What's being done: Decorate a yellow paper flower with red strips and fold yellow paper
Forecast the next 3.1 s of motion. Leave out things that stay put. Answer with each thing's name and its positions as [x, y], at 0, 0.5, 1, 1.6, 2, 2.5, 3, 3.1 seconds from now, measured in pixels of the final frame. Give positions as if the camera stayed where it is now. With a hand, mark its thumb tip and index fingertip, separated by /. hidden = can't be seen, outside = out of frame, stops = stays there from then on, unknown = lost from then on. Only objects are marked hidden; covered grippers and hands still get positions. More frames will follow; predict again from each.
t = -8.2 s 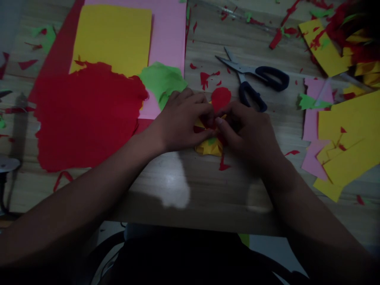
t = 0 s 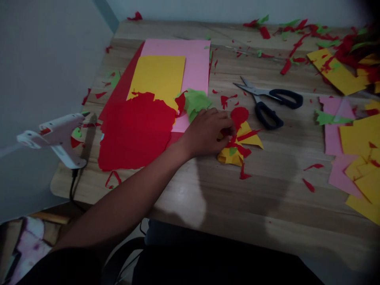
yellow paper flower with red strips: [237, 139] [235, 140] [238, 139] [236, 136] [236, 139] [233, 138] [246, 121] [256, 97]
left hand: [226, 136]/[230, 136] [228, 136]/[231, 134] [235, 148]/[233, 142] [234, 144]/[234, 142] [225, 119]/[222, 107] [210, 131]/[213, 123] [238, 121]/[229, 125] [238, 108]/[224, 111]

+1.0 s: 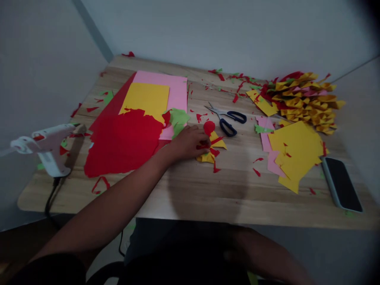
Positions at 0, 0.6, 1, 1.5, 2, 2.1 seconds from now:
yellow paper flower with red strips: [210, 144] [209, 142] [208, 144] [206, 144] [212, 130] [213, 115]
left hand: [208, 151]/[207, 147] [207, 148]/[207, 147] [200, 130]/[197, 122] [190, 139]/[192, 133] [206, 129]/[202, 133] [204, 121]/[197, 124]
right hand: [229, 263]/[220, 243] [217, 139]/[216, 140] [227, 131]/[228, 134] [223, 145]/[224, 141] [226, 132]/[222, 130] [230, 127]/[226, 128]

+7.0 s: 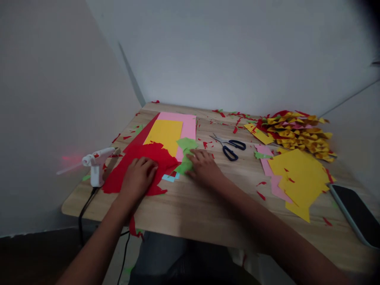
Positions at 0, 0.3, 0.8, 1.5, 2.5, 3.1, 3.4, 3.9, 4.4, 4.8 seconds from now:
yellow paper sheet: [166, 134] [166, 134] [167, 133] [163, 103] [218, 196] [210, 199] [210, 199] [215, 206] stops
green paper cutout scrap: [186, 154] [184, 153] [179, 159] [172, 154] [175, 142] stops
left hand: [157, 168]/[156, 167] [157, 144]/[155, 141] [165, 132]/[151, 119] [151, 93]/[146, 93] [208, 214]/[209, 214] [205, 203]/[208, 201] [219, 209]/[225, 194] [210, 200]/[219, 192] [208, 198]/[217, 194] [215, 201]/[219, 194]
right hand: [188, 170]/[188, 158] [188, 164]/[188, 163] [179, 174]/[174, 171] [162, 169]/[162, 169] [249, 225]/[243, 224] [233, 193]/[235, 200] [234, 197]/[236, 206] [231, 192]/[232, 199] [230, 192]/[232, 198] [234, 195]/[239, 201]

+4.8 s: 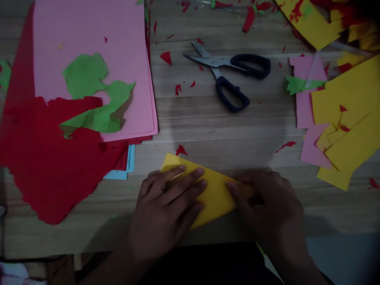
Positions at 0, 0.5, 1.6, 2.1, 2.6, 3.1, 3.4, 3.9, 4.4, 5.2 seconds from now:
yellow paper sheet: [203, 194] [207, 191] outside [208, 238] [221, 202] [210, 203] [209, 203] [209, 203] [208, 203] [207, 205]
right hand: [232, 183]/[239, 187] [255, 189]/[260, 192] unknown

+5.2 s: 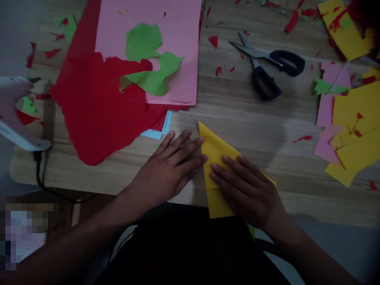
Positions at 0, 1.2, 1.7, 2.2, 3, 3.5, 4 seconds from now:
left hand: [194, 169]/[207, 159] [193, 169]/[207, 159] [196, 167]/[212, 158] [195, 166]/[208, 160] [192, 170]/[205, 163] [201, 164]/[209, 142] [201, 160]/[209, 146]

